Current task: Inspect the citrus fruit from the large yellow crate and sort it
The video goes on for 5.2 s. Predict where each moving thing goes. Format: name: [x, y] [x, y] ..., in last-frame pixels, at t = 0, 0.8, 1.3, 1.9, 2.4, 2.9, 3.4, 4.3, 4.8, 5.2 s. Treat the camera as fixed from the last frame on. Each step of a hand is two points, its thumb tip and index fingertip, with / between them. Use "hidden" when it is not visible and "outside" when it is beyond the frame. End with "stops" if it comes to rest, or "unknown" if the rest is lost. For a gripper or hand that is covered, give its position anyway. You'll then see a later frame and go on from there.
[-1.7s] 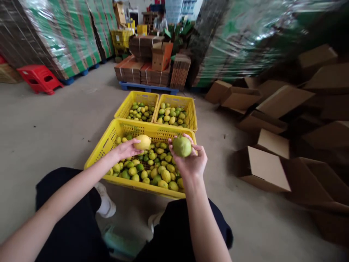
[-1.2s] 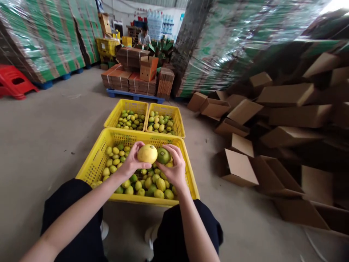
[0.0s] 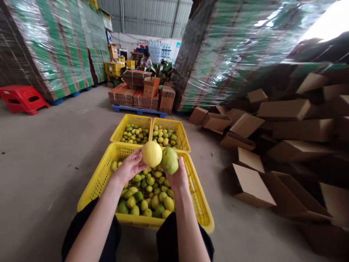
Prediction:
yellow lemon: [152, 154] [141, 156] [139, 160] [141, 150] [143, 151] [162, 160] [167, 173] [167, 161] [165, 163] [164, 164]
green lemon: [169, 160] [161, 160] [161, 164] [164, 157] [160, 153] [155, 157] [150, 161] [139, 152] [149, 160] [147, 164]
left hand: [144, 154]/[147, 147] [135, 145]/[145, 148] [133, 148]/[142, 149] [142, 150]/[139, 143] [141, 157]/[141, 139] [160, 172]/[160, 150] [153, 166]/[152, 155] [147, 160]/[134, 146] [153, 169]/[147, 154] [144, 152]/[152, 159]
right hand: [177, 155]/[168, 153] [168, 154]/[157, 154] [168, 153]/[160, 151] [161, 157]/[167, 151] [158, 161]/[166, 147] unknown

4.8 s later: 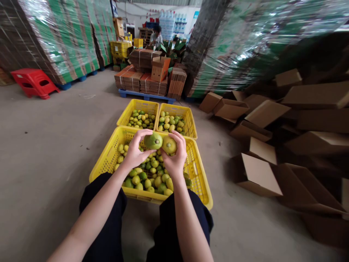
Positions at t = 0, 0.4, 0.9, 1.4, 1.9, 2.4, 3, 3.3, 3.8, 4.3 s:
yellow lemon: [169, 145] [169, 147] [169, 141] [165, 145] [170, 150] [164, 149] [161, 151] [161, 151] [161, 151] [159, 147]
green lemon: [153, 141] [152, 146] [149, 140] [142, 139] [138, 147] [146, 147] [144, 148] [144, 148] [144, 148] [142, 145]
left hand: [157, 150]/[152, 135] [148, 134]/[157, 142] [154, 151]/[149, 133] [135, 131]/[143, 131] [135, 134]/[142, 130] [135, 133]/[146, 130] [140, 136]/[144, 129] [140, 137]/[145, 129] [140, 137]/[144, 129] [137, 141]/[140, 136]
right hand: [162, 147]/[167, 135] [172, 139]/[166, 140] [163, 147]/[176, 135] [171, 142]/[166, 138] [179, 141]/[169, 139] [174, 141]/[170, 139] [169, 142]/[166, 140] [169, 142]/[166, 140] [169, 142]/[166, 140] [166, 146]/[163, 144]

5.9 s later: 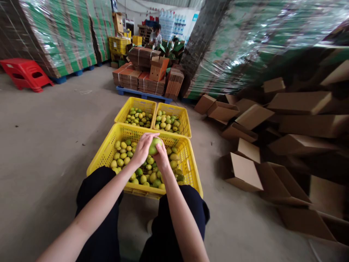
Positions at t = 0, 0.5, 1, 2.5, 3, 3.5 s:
yellow lemon: [158, 143] [149, 146] [153, 141] [127, 141] [128, 148] [158, 144]
green lemon: [155, 146] [162, 149] [172, 142] hidden hidden hidden
left hand: [153, 137]/[160, 136] [152, 150]/[153, 139] [156, 147]/[157, 132] [123, 135]/[125, 131] [126, 143]/[127, 142] [157, 136]/[157, 138]
right hand: [156, 144]/[155, 139] [168, 143]/[158, 142] [165, 142]/[173, 136] unknown

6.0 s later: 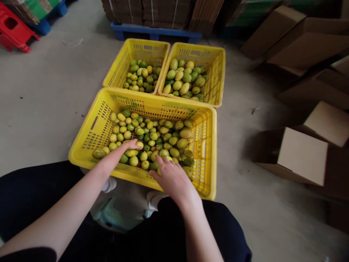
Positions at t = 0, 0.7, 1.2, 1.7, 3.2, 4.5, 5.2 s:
pale yellow lemon: hidden [169, 153] [165, 155] [166, 157] [146, 140] [151, 136] [142, 138]
left hand: [141, 149]/[139, 146] [150, 141]/[152, 145] [133, 148]/[137, 146] unknown
right hand: [153, 170]/[156, 156] [167, 158]/[168, 145] [167, 159]/[166, 149] [170, 163]/[166, 153] [129, 138]/[146, 128] [153, 130]/[156, 125] [141, 136]/[146, 124]

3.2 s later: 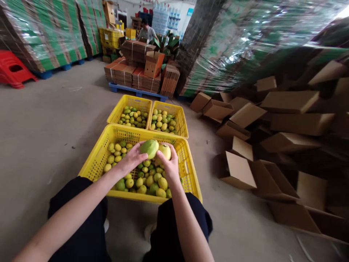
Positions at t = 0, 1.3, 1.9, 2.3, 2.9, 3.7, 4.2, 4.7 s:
pale yellow lemon: [164, 151] [167, 149] [161, 150] [160, 154] [153, 153] [157, 154] stops
green lemon with pale patch: [149, 148] [152, 147] [145, 146] [146, 148] [134, 145] [131, 147] [137, 149] [131, 147]
left hand: [149, 155]/[150, 143] [157, 162]/[146, 140] [146, 143]/[147, 142] [147, 148]/[149, 140] [131, 138]/[139, 139] [129, 136]/[134, 135] [134, 144]/[139, 141] [128, 139]/[131, 136]
right hand: [157, 150]/[161, 146] [170, 144]/[168, 143] [163, 148]/[162, 143] [163, 146]/[161, 149] [160, 148]/[154, 146] [162, 145]/[157, 147] [159, 145]/[156, 147] [158, 144]/[154, 147]

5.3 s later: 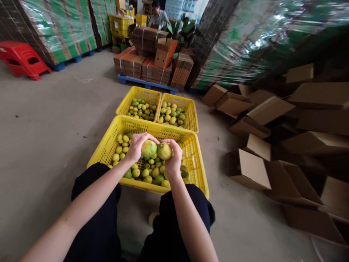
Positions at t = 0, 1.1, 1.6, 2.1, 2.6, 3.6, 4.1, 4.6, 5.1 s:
pale yellow lemon: [165, 151] [172, 140] [168, 144] [168, 139] [161, 140] [163, 135] [160, 131] [149, 136] [150, 140]
green lemon with pale patch: [149, 148] [150, 135] [151, 140] [154, 135] [149, 137] [186, 137] [179, 135] [174, 145] [171, 148]
left hand: [148, 134]/[153, 140] [146, 127]/[148, 125] [149, 130]/[152, 129] [147, 129]/[154, 125] [145, 129]/[150, 122] [169, 144]/[162, 129] [163, 135]/[159, 123] [145, 125]/[155, 125] [145, 127]/[150, 125]
right hand: [170, 140]/[163, 143] [180, 135]/[173, 129] [177, 139]/[173, 132] [176, 140]/[172, 131] [156, 136]/[160, 131] [176, 141]/[192, 128] [169, 141]/[183, 129] [184, 136]/[176, 135] [184, 136]/[173, 137]

